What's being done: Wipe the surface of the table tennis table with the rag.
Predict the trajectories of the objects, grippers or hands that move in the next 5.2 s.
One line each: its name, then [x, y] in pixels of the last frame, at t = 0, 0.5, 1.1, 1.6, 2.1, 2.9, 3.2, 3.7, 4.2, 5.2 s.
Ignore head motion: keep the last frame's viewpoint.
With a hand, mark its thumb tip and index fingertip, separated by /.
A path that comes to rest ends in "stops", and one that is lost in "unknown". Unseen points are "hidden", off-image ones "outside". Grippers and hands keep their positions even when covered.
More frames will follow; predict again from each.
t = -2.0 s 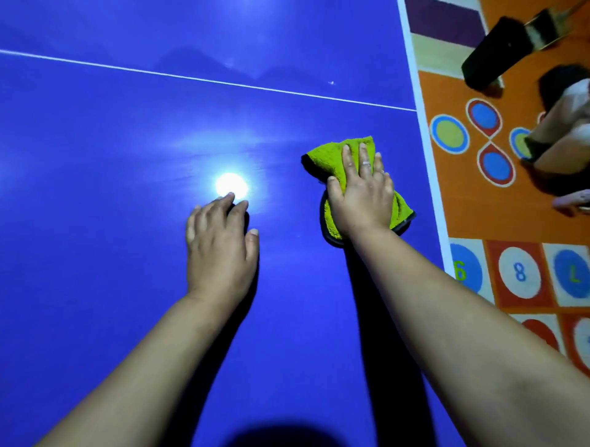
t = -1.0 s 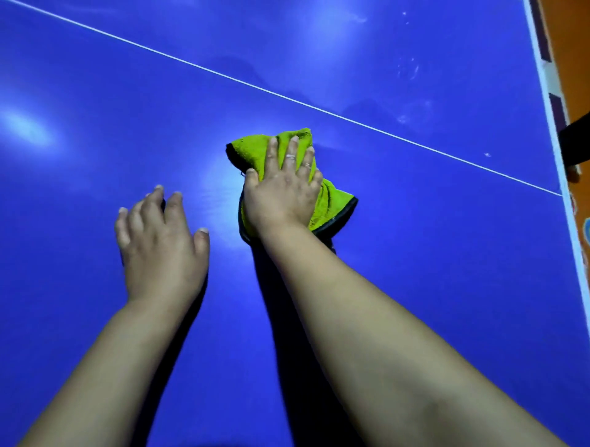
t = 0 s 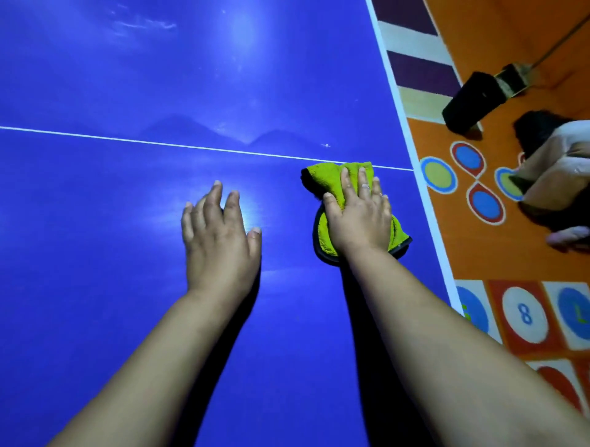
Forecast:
lime green rag with black trim: [355, 210] [412, 197] [201, 150] outside outside outside hidden hidden hidden hidden
left hand: [251, 228]/[229, 194] [241, 218]/[226, 186] [57, 225]/[23, 193] outside outside unknown
right hand: [326, 194]/[346, 167] [396, 171]/[419, 159] [157, 126]/[184, 101] outside outside unknown

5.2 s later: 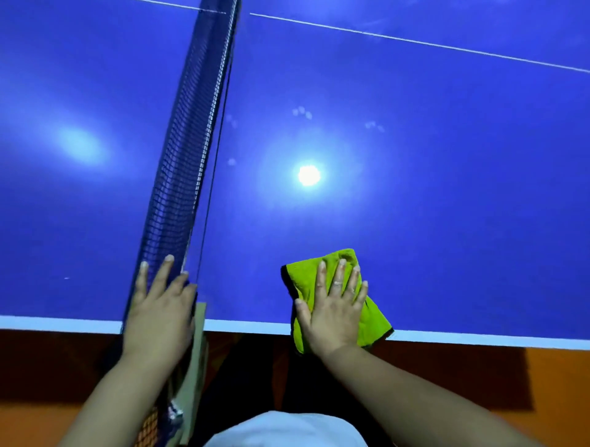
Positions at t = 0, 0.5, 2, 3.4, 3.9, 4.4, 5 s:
lime green rag with black trim: [334, 300] [231, 287] [491, 254] [303, 199] [445, 188] [494, 183] [301, 154]
left hand: [172, 345]/[178, 309] [183, 321]/[181, 286] [308, 263]/[306, 247] [232, 246]/[225, 216] [351, 217]/[352, 191] [365, 204]/[366, 180] [203, 195]/[198, 174]
right hand: [299, 297]/[326, 264] [193, 299]/[198, 261] [476, 231]/[501, 221] [281, 197]/[283, 168] [430, 176]/[435, 161] [484, 162]/[505, 154] [272, 149]/[284, 119]

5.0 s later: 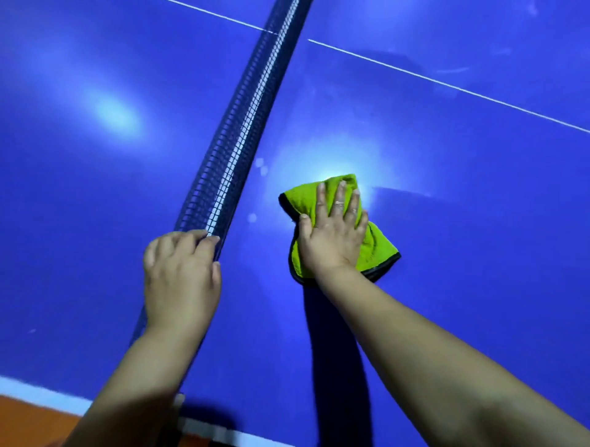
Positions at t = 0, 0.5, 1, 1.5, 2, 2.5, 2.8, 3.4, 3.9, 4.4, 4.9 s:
lime green rag with black trim: [336, 229] [279, 200] [441, 206] [573, 230] [475, 194] [297, 167] [291, 141] [458, 153] [563, 182] [425, 143] [295, 94]
left hand: [208, 270]/[208, 243] [204, 263]/[207, 240] [348, 247]/[352, 230] [438, 245]/[445, 229] [336, 198]/[339, 181] [232, 193]/[232, 175] [243, 188]/[242, 170] [394, 194]/[397, 183] [464, 195]/[468, 186] [342, 137]/[341, 123] [255, 125]/[253, 107]
right hand: [304, 215]/[325, 182] [243, 196]/[241, 164] [422, 193]/[433, 165] [558, 212]/[579, 193] [452, 174]/[477, 155] [262, 159]/[272, 124] [261, 135]/[261, 104] [441, 136]/[453, 111] [550, 163]/[572, 146] [402, 124]/[422, 98] [263, 80]/[268, 57]

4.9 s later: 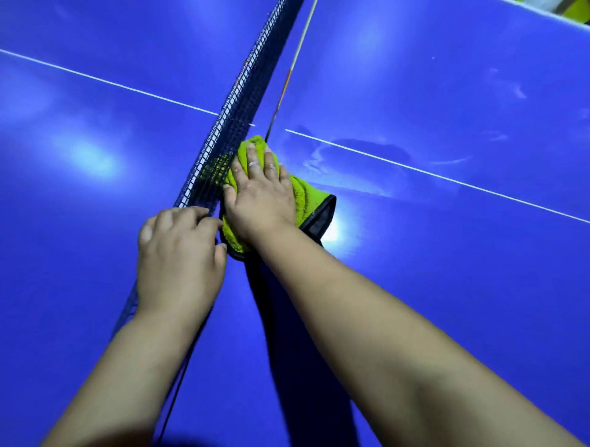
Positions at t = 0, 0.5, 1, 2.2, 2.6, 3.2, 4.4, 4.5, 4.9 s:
lime green rag with black trim: [270, 196] [317, 168] [468, 200] [479, 184] [355, 137] [290, 224] outside outside outside
left hand: [214, 251]/[212, 228] [264, 235]/[267, 218] [408, 244]/[411, 234] [282, 197]/[273, 183] [231, 205]/[219, 186] [194, 275]/[197, 245] outside outside outside
right hand: [227, 185]/[235, 154] [290, 147]/[302, 119] [455, 178]/[470, 154] [458, 160]/[480, 143] [330, 118]/[345, 96] [245, 226]/[239, 187] outside outside outside

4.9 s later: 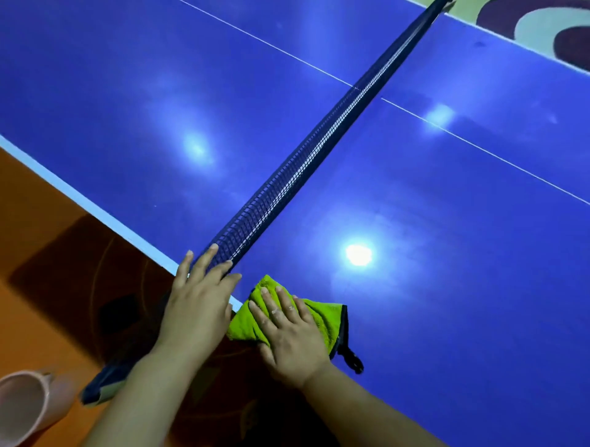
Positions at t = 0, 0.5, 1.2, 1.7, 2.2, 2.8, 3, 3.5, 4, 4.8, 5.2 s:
lime green rag with black trim: [289, 323] [364, 252] [447, 163] [480, 195] [421, 291] [427, 406] [467, 380] [528, 272] [565, 211] [571, 338] outside
left hand: [220, 311]/[233, 282] [298, 293]/[309, 264] [395, 225]/[399, 213] [386, 240]/[393, 226] [349, 324]/[355, 303] [381, 376]/[385, 349] [408, 370]/[414, 347] [491, 317]/[498, 302] [549, 279]/[544, 271] [519, 361]/[521, 345] outside/[523, 433]
right hand: [262, 347]/[256, 306] [342, 256]/[336, 228] [431, 158]/[431, 138] [459, 188]/[466, 169] [394, 290]/[392, 259] [409, 424]/[390, 378] [446, 386]/[432, 344] [513, 270]/[498, 243] [547, 205]/[548, 187] [545, 331]/[542, 302] outside/[505, 407]

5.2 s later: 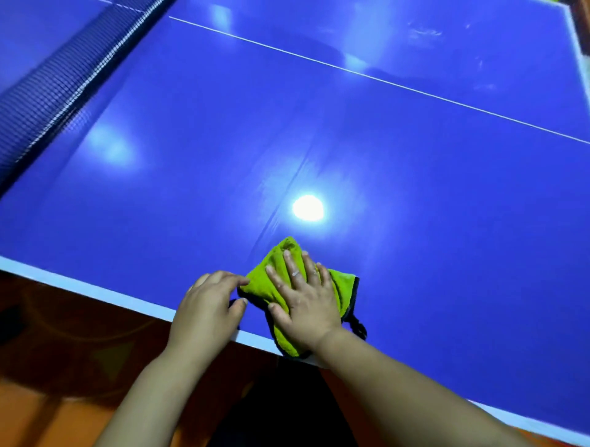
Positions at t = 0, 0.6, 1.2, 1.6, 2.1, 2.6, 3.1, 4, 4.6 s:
lime green rag with black trim: [300, 294] [378, 260] [489, 166] [536, 200] [462, 275] [468, 380] [575, 298] outside outside
left hand: [243, 298]/[247, 279] [331, 282]/[336, 264] [452, 217]/[454, 207] [476, 236]/[466, 228] [428, 342]/[424, 323] [490, 428]/[485, 401] [581, 384]/[575, 362] outside outside
right hand: [271, 306]/[270, 270] [361, 271]/[349, 242] [473, 165]/[472, 144] [516, 194]/[525, 173] [431, 280]/[434, 243] [465, 416]/[433, 376] [557, 298]/[551, 267] outside outside

